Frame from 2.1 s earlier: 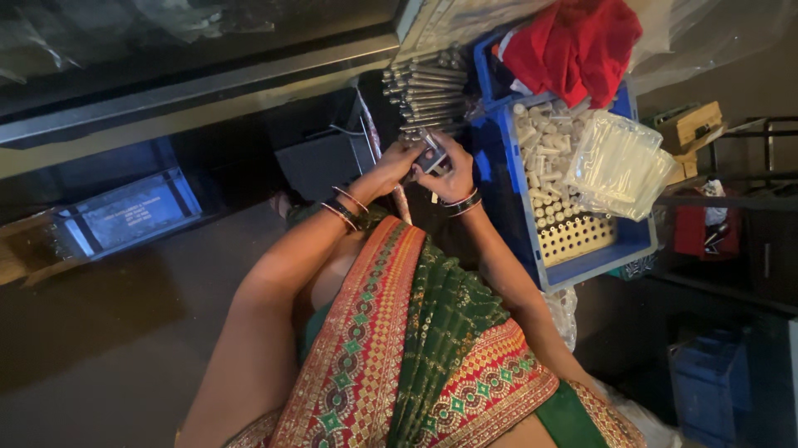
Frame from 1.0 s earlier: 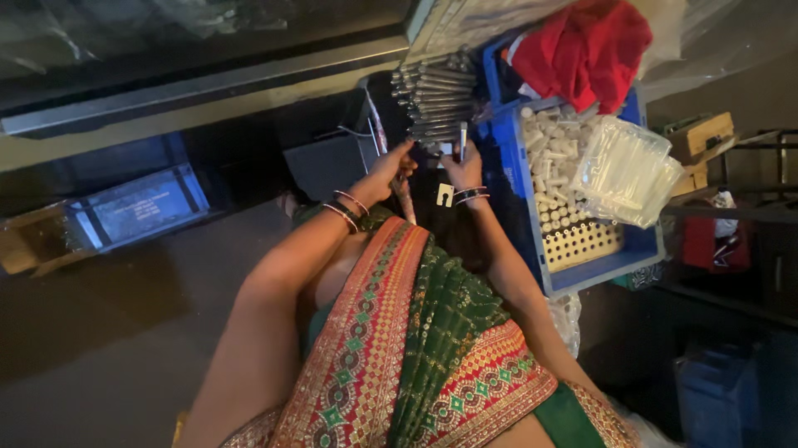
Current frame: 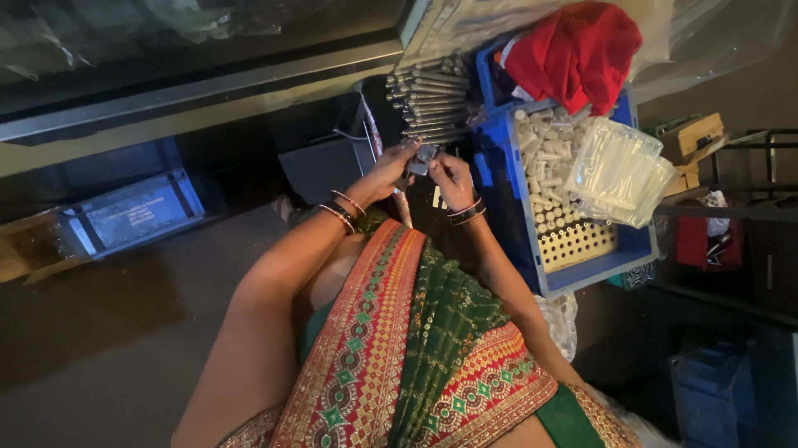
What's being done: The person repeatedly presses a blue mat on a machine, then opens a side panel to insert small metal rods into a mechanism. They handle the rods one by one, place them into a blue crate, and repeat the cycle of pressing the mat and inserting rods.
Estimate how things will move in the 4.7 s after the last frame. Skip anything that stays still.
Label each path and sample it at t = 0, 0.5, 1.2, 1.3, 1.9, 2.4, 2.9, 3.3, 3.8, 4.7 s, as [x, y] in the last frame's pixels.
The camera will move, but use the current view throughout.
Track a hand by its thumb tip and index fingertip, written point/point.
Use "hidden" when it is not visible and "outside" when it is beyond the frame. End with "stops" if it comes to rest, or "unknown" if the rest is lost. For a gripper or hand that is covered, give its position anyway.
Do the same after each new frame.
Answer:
short silver metal rod: [435, 152] [445, 155] [456, 164] [455, 160] [447, 170] [440, 155] [466, 126] [485, 126] [449, 152] [443, 160]
U-shaped steel gauge plate: [421, 159] [418, 158] [416, 153] [402, 152] hidden hidden hidden hidden hidden hidden
shiny slotted metal gauge plate: [439, 198] [439, 198] [439, 198] [439, 198] [440, 189] [425, 176] [436, 157] [434, 146] [442, 161] [429, 169]
left hand: [416, 142]/[422, 154] [411, 139]/[418, 149] [405, 132]/[410, 154] [398, 131]/[401, 150] [419, 146]/[414, 160] [429, 170]/[424, 180] [424, 159]/[425, 167] [424, 152]/[424, 162] [428, 167]/[436, 169] [431, 147]/[431, 165]
right hand: [430, 161]/[432, 171] [439, 167]/[447, 160] [434, 164]/[450, 173] [437, 168]/[452, 170] [437, 179]/[448, 169] [423, 184]/[434, 160] [465, 146]/[465, 127] [482, 139]/[479, 128] [425, 164]/[444, 146] [442, 166]/[445, 175]

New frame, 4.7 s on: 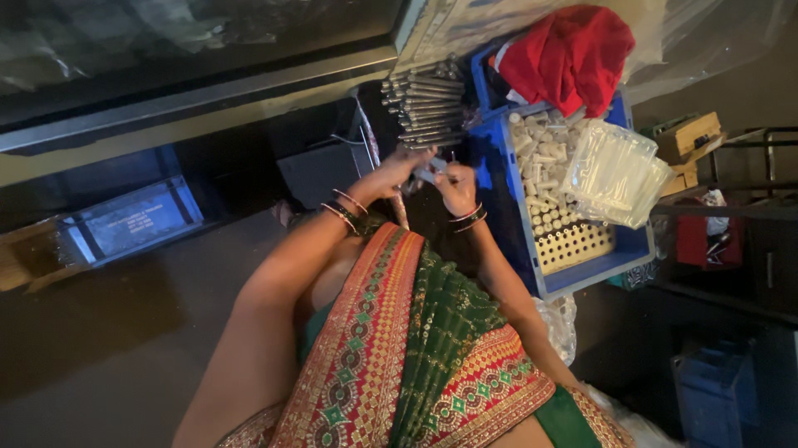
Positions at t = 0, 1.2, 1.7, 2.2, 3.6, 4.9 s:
short silver metal rod: [439, 164] [513, 200] [590, 264] [548, 267] [543, 234] hidden
shiny slotted metal gauge plate: [425, 173] [438, 214] stops
left hand: [427, 151]/[427, 169] [503, 210]/[516, 182] [539, 246]/[581, 245] [511, 247]/[542, 244] [521, 227]/[540, 220] [504, 220]/[535, 209]
right hand: [439, 170]/[442, 179] [508, 216]/[515, 198] [594, 264]/[602, 267] [551, 264]/[555, 266] [541, 241]/[542, 234] [540, 221]/[543, 221]

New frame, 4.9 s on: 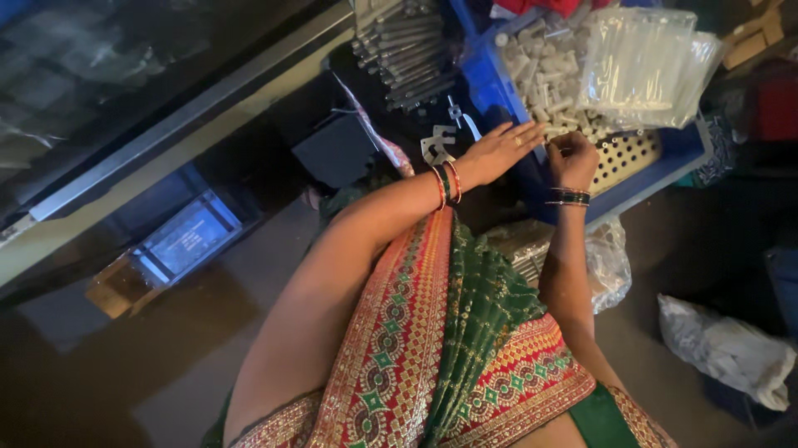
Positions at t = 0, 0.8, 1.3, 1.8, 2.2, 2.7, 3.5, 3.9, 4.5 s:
small steel pin: [471, 126] [449, 107] hidden hidden hidden hidden [445, 115] hidden hidden
left hand: [507, 156]/[540, 134] [400, 160]/[410, 122] [399, 160]/[405, 128] [395, 154]/[397, 125] [395, 152]/[401, 119] [408, 142]/[396, 103] [324, 68]/[309, 87] [400, 118]/[381, 122] [392, 130]/[389, 114]
right hand: [552, 144]/[556, 143] [448, 117]/[450, 104] [418, 118]/[413, 106] [403, 89]/[422, 84] [399, 79]/[427, 83] [427, 76]/[421, 83] [450, 120]/[449, 111] [424, 108]/[429, 106] [415, 94]/[419, 99]

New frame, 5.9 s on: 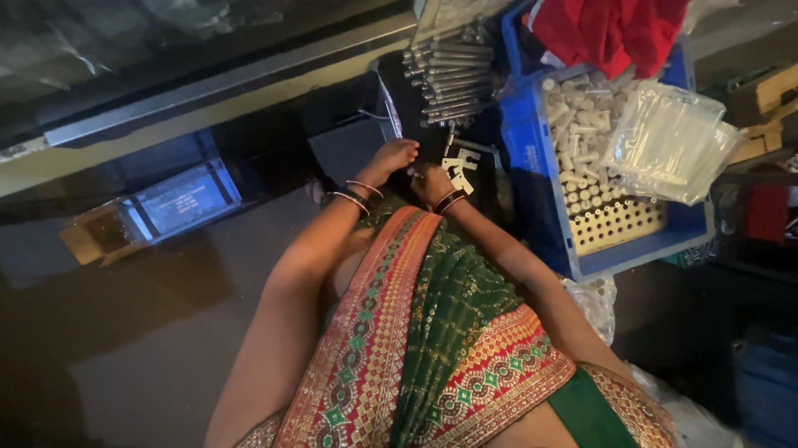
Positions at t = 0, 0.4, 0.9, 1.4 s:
left hand: [424, 135]/[430, 138] [441, 120]/[431, 108] [395, 136]/[396, 112] [188, 23]/outside
right hand: [410, 179]/[407, 170] [422, 176]/[416, 164] [401, 128]/[393, 107] outside

